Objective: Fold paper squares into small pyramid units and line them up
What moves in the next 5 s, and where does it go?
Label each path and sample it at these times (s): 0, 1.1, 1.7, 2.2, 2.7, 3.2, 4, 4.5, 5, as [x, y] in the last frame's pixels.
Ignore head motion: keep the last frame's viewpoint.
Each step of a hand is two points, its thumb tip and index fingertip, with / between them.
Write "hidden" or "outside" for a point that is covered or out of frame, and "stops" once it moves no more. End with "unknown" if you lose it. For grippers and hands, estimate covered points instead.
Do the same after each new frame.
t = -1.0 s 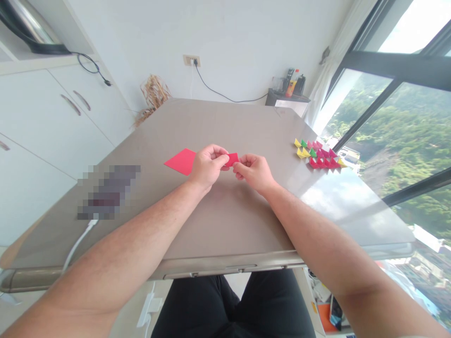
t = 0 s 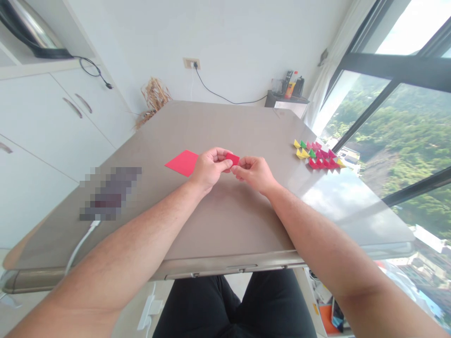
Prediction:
right hand: [232, 168]/[237, 174] [239, 163]/[240, 162] [238, 161]/[240, 157] [237, 162]/[238, 159] [235, 165]/[243, 164] [238, 164]/[240, 162] [244, 164]/[238, 159] stops

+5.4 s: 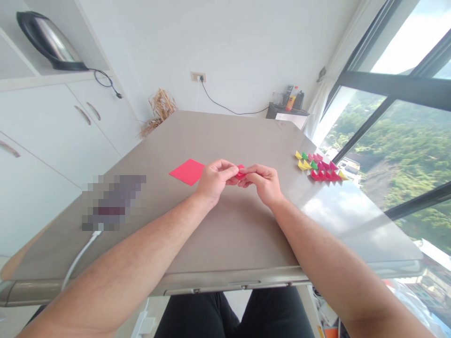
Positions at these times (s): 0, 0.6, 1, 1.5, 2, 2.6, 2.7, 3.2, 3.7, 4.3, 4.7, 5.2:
right hand: [247, 176]/[241, 175] [240, 172]/[241, 175] [240, 172]/[242, 176] [242, 171]/[245, 177] [237, 174]/[239, 177] [237, 173]/[240, 178] [238, 172]/[240, 178] [237, 171]/[239, 170] [241, 174]/[241, 176] [243, 172]/[242, 172] [247, 175]/[244, 175] [240, 171]/[243, 171]

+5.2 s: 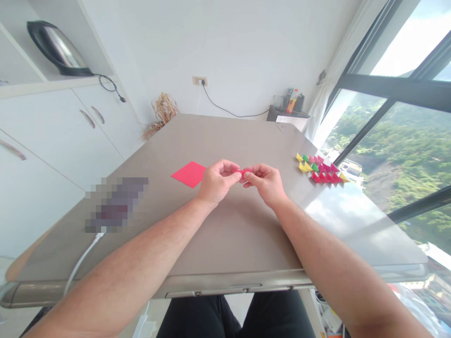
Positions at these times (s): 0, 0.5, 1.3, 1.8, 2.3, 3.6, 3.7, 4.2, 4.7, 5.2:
right hand: [242, 173]/[244, 173] [241, 174]/[243, 175] [240, 175]/[243, 177] [241, 176]/[245, 178] [241, 176]/[241, 178] [241, 175]/[236, 180] [241, 177]/[240, 179] [241, 176]/[243, 176] [246, 177]/[245, 176] [246, 181]/[237, 181]

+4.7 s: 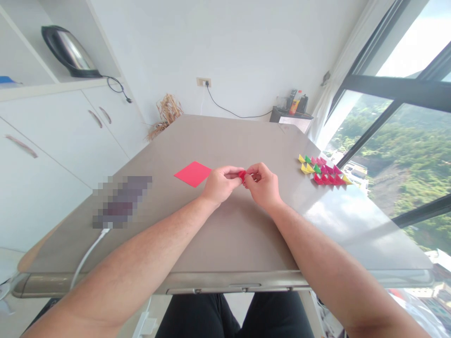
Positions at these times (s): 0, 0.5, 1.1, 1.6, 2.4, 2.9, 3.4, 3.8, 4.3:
right hand: [247, 178]/[246, 177] [247, 181]/[238, 181] [242, 181]/[244, 183] [241, 184]/[246, 185] [242, 181]/[245, 185] [241, 180]/[238, 180] [242, 178]/[236, 177] [243, 179]/[237, 180] [239, 181]/[239, 181]

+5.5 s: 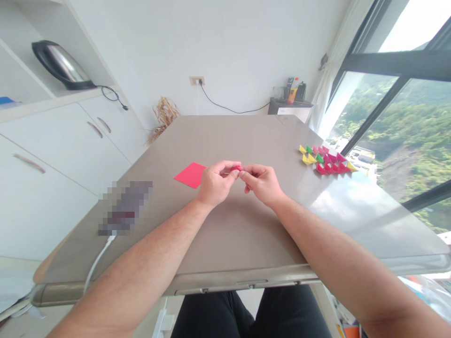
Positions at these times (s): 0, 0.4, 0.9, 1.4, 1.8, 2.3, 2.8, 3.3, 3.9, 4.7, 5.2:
small folded red paper: [237, 169] [238, 168] [238, 167] [241, 172] [241, 171] [240, 172] [239, 170] [237, 174] [235, 169] [241, 178] [240, 177]
left hand: [242, 170]/[240, 165] [242, 168]/[238, 164] [241, 167]/[237, 165] [245, 169]/[242, 171] [245, 170]/[242, 176] [244, 173]/[241, 178] [241, 168]/[239, 171] [238, 176]/[239, 179] [237, 170]/[236, 172] [240, 181]/[240, 186] [241, 180]/[241, 185]
right hand: [238, 172]/[235, 174] [240, 170]/[239, 174] [240, 168]/[246, 171] [241, 169]/[245, 170] [240, 169]/[245, 173] [242, 171]/[245, 175] [242, 171]/[243, 175] [241, 177]/[244, 179] [242, 171]/[247, 171] [247, 182]/[247, 184] [248, 179]/[246, 183]

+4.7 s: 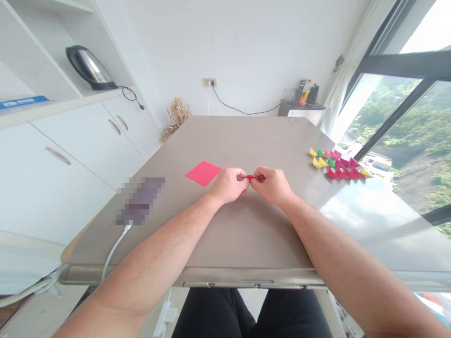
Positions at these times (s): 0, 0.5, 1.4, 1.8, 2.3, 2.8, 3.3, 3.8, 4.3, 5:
left hand: [249, 181]/[249, 185] [250, 179]/[250, 184] [245, 181]/[249, 189] [247, 181]/[251, 190] [246, 179]/[247, 185] [252, 181]/[249, 187] [247, 176]/[245, 180] [253, 173]/[248, 175] [251, 174]/[245, 178] [251, 176]/[245, 179]

